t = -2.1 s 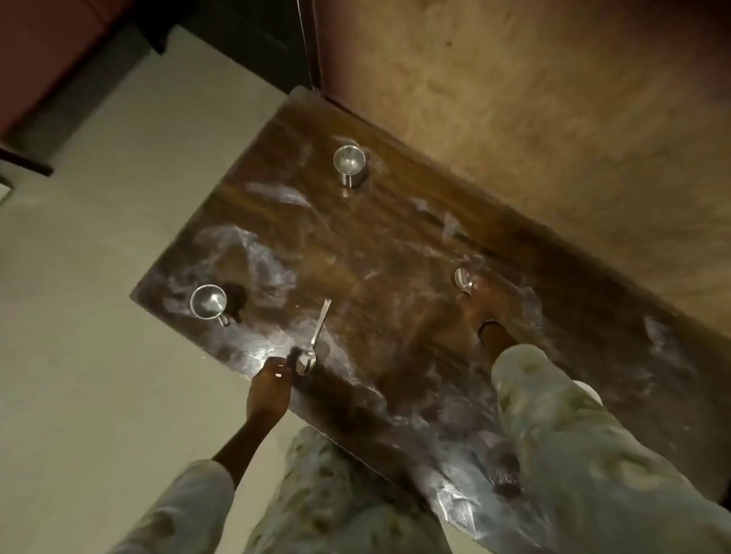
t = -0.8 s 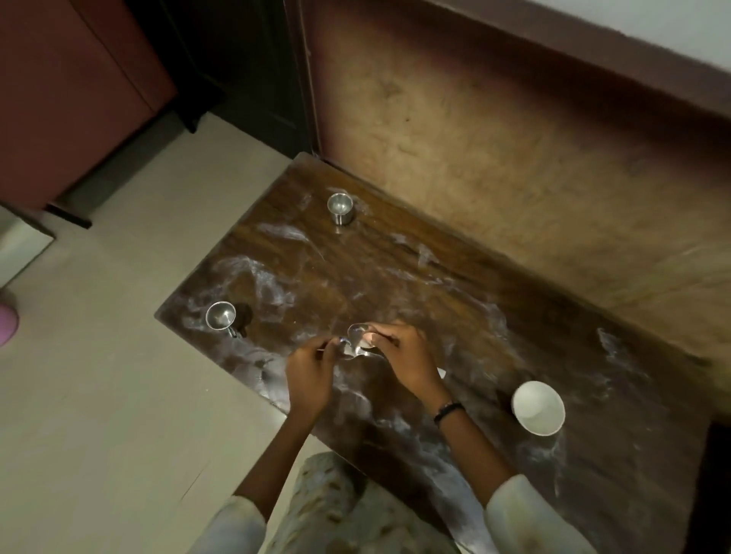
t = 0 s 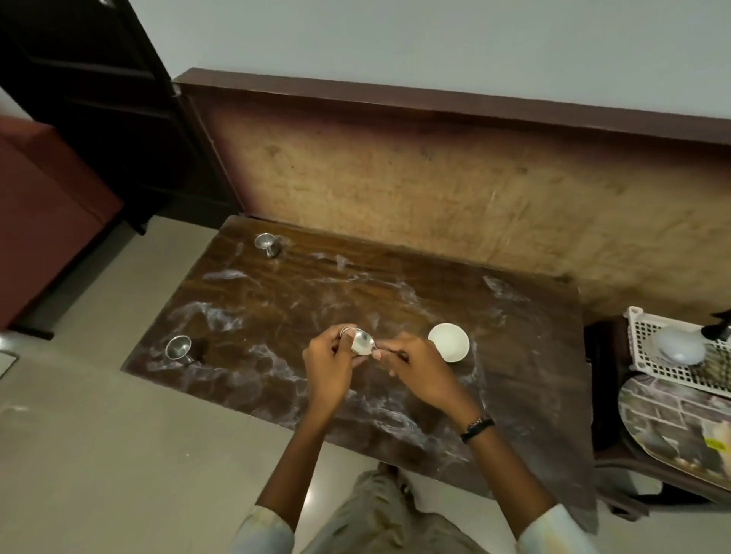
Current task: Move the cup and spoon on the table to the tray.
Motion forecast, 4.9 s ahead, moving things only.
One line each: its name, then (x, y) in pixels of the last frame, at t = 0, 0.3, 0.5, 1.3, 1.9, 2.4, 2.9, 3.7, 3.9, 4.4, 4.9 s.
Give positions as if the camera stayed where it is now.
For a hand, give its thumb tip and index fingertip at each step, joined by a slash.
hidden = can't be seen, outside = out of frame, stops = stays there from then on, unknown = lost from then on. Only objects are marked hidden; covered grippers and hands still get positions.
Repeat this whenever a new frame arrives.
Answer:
steel spoon: (370, 346) (413, 347) (446, 353) (678, 424) (652, 415) (645, 416) (649, 407) stops
steel spoon: (372, 347) (413, 347) (447, 353) (678, 423) (652, 415) (645, 416) (649, 407) stops
left hand: (351, 333)/(360, 328) (391, 324)/(398, 325) (435, 327)/(442, 332) (674, 414)/(662, 413) (635, 425)/(647, 426) (617, 423)/(622, 426) (596, 400)/(595, 405) (319, 354)/(330, 354) (267, 356)/(279, 355) (204, 357)/(215, 355) (184, 356)/(179, 350)
right hand: (376, 351)/(368, 355) (434, 363)/(424, 360) (461, 368)/(451, 359) (693, 425)/(683, 425) (657, 414)/(662, 412) (651, 410)/(647, 412) (642, 384)/(637, 382) (375, 319)/(369, 323) (334, 312)/(329, 315) (277, 285)/(274, 290) (255, 274)/(260, 273)

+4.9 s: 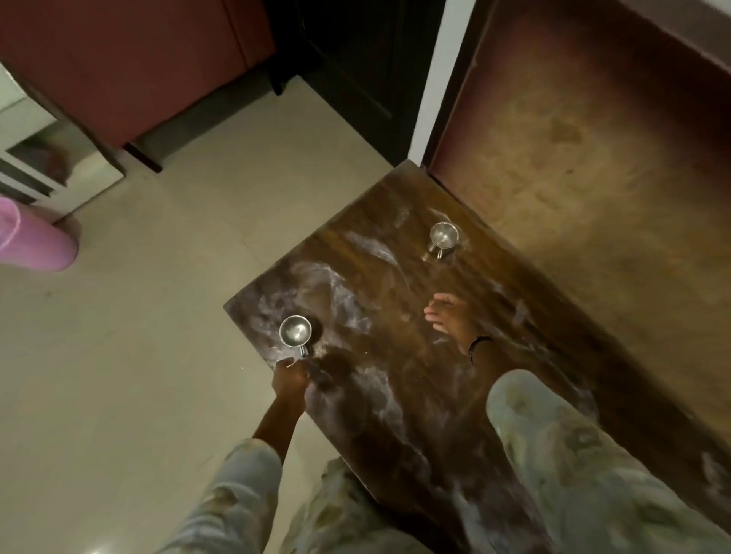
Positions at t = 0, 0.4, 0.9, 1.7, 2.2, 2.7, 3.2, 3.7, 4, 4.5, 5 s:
small steel cup: (296, 332) (296, 329) (322, 312) (435, 476) outside outside outside outside outside outside outside
small steel cup: (444, 238) (444, 238) (429, 263) (488, 459) outside outside outside outside outside outside outside
left hand: (304, 363)/(303, 359) (313, 350)/(315, 346) (328, 334)/(336, 330) (439, 490)/(456, 529) outside outside outside outside outside outside outside
right hand: (432, 307)/(433, 301) (430, 261)/(428, 259) (425, 274)/(421, 278) (508, 485)/(479, 491) outside outside outside outside outside outside outside

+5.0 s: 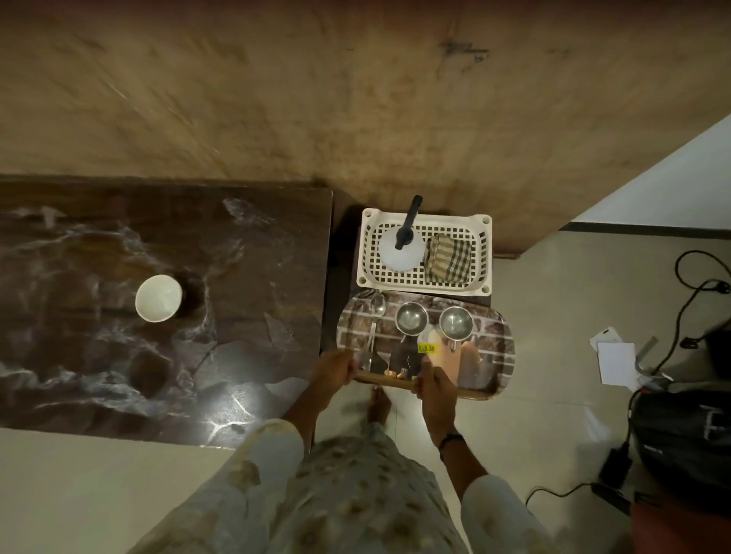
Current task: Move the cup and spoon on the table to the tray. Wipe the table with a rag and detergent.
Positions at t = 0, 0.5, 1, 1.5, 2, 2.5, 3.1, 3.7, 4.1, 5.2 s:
white bowl: (159, 298) (159, 298) (159, 297) (174, 337) (343, 379) (431, 367) stops
white spray bottle with black nozzle: (402, 247) (402, 247) (402, 247) (402, 247) (402, 247) (402, 247) (402, 247) (406, 248) (407, 246) (251, 514)
checkered rag: (449, 259) (449, 259) (449, 259) (449, 259) (449, 259) (449, 259) (449, 259) (448, 254) (447, 261) (291, 392)
left hand: (353, 354)/(357, 369) (196, 372)/(198, 371) (108, 373)/(116, 369) (140, 361)/(150, 359) (322, 378)/(319, 365) (419, 384)/(407, 371) (387, 348)/(389, 344) (412, 260)/(388, 214) (421, 237)/(412, 215) (277, 465)/(272, 472)
right hand: (425, 363)/(415, 379) (261, 316)/(261, 331) (165, 307)/(183, 304) (198, 340)/(205, 326) (371, 389)/(370, 373) (457, 383)/(450, 368) (467, 325)/(467, 342) (439, 266)/(477, 256) (441, 255)/(444, 248) (287, 401)/(292, 389)

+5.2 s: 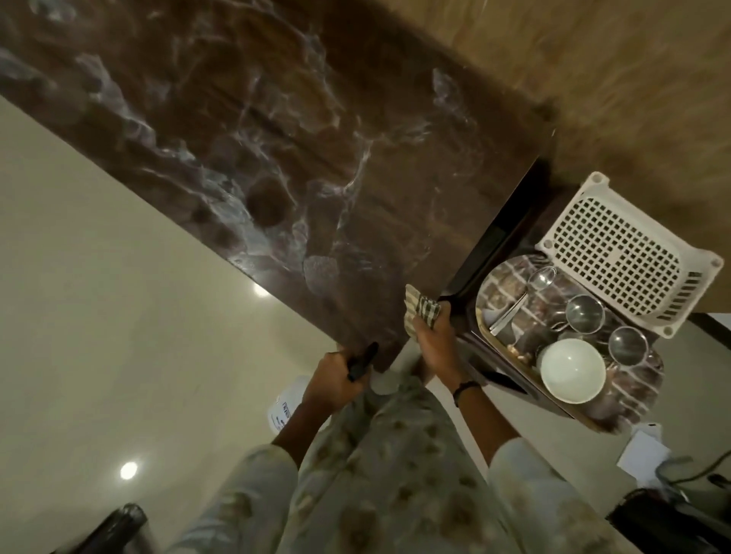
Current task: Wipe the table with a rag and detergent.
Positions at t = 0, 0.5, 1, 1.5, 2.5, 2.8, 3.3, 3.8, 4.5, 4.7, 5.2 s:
white spray bottle with black nozzle: (311, 394) (306, 394) (295, 387) (292, 382) (336, 345) (334, 340) (333, 318) (335, 298) (373, 264) (387, 257) (386, 246)
checkered rag: (421, 311) (393, 317) (375, 351) (381, 337) (410, 319) (423, 299) (414, 289) (424, 269) (456, 236) (460, 235) (471, 220)
left hand: (370, 368)/(360, 372) (363, 355)/(355, 351) (342, 342)/(334, 348) (341, 334)/(332, 341) (401, 316)/(392, 318) (398, 301)/(386, 305) (392, 270)/(383, 280) (403, 253)/(388, 263) (449, 231)/(433, 238) (469, 224)/(452, 229) (459, 206)/(446, 214)
right hand: (412, 317)/(423, 308) (391, 334)/(404, 298) (359, 381)/(353, 359) (364, 359)/(356, 334) (380, 343)/(386, 320) (408, 314)/(415, 291) (403, 306)/(407, 280) (411, 284)/(417, 261) (432, 251)/(441, 230) (433, 253)/(440, 236) (450, 229)/(463, 209)

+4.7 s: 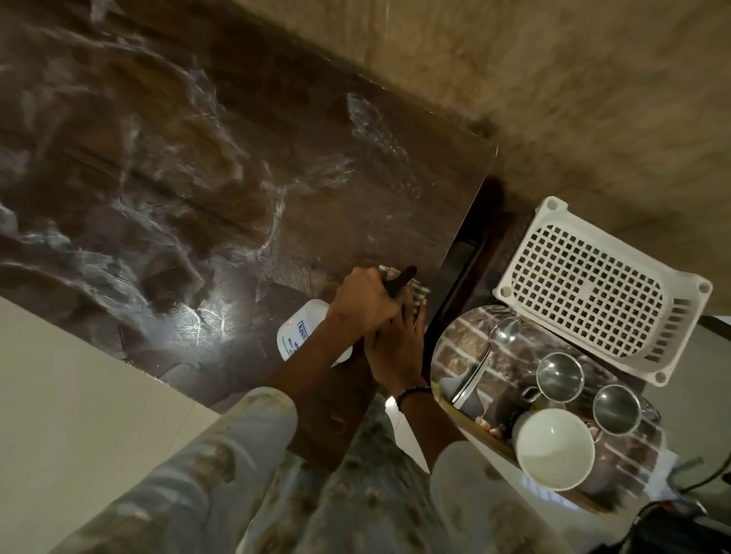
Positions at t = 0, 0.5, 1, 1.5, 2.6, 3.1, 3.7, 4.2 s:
white spray bottle with black nozzle: (320, 329) (315, 317) (325, 294) (315, 327) (354, 247) (334, 247) (289, 212) (288, 206)
checkered rag: (403, 290) (413, 271) (408, 260) (413, 248) (457, 174) (436, 177) (451, 178) (469, 166)
left hand: (405, 286)/(388, 291) (389, 266)/(375, 279) (383, 233)/(370, 247) (351, 277)/(358, 269) (402, 193)/(396, 192) (378, 191)/(373, 186) (345, 167)/(346, 165) (340, 155)/(339, 155)
right hand: (373, 318)/(381, 291) (389, 285)/(404, 257) (391, 278)/(401, 248) (396, 262)/(405, 232) (436, 184)/(456, 158) (417, 191)/(428, 162) (428, 189)/(449, 168) (445, 171)/(478, 157)

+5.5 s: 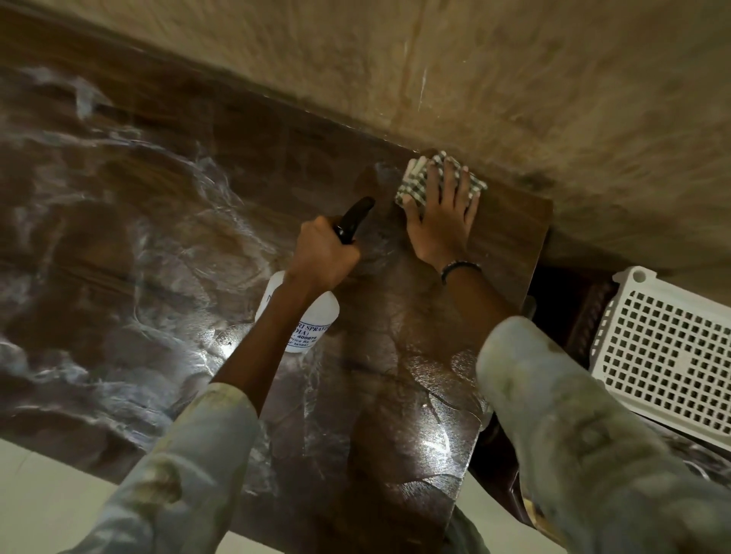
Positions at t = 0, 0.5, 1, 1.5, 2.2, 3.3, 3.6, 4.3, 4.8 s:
white spray bottle with black nozzle: (302, 304) (266, 304) (261, 305) (262, 328) (273, 382) (238, 401) (228, 402) (226, 414) (266, 469)
checkered rag: (439, 184) (413, 174) (405, 174) (410, 202) (443, 261) (403, 256) (315, 257) (344, 298) (431, 346)
left hand: (350, 245)/(350, 238) (314, 234)/(309, 237) (303, 230)/(299, 237) (321, 266)/(318, 264) (335, 331)/(335, 327) (285, 330)/(285, 331) (274, 330)/(273, 333) (279, 347)/(277, 350) (332, 418)/(332, 410)
right hand: (409, 195)/(434, 163) (388, 188)/(404, 155) (382, 191)/(398, 159) (392, 222)/(399, 189) (413, 272)/(434, 240) (382, 277)/(394, 242) (297, 286)/(302, 245) (333, 324)/(331, 285) (408, 370)/(422, 330)

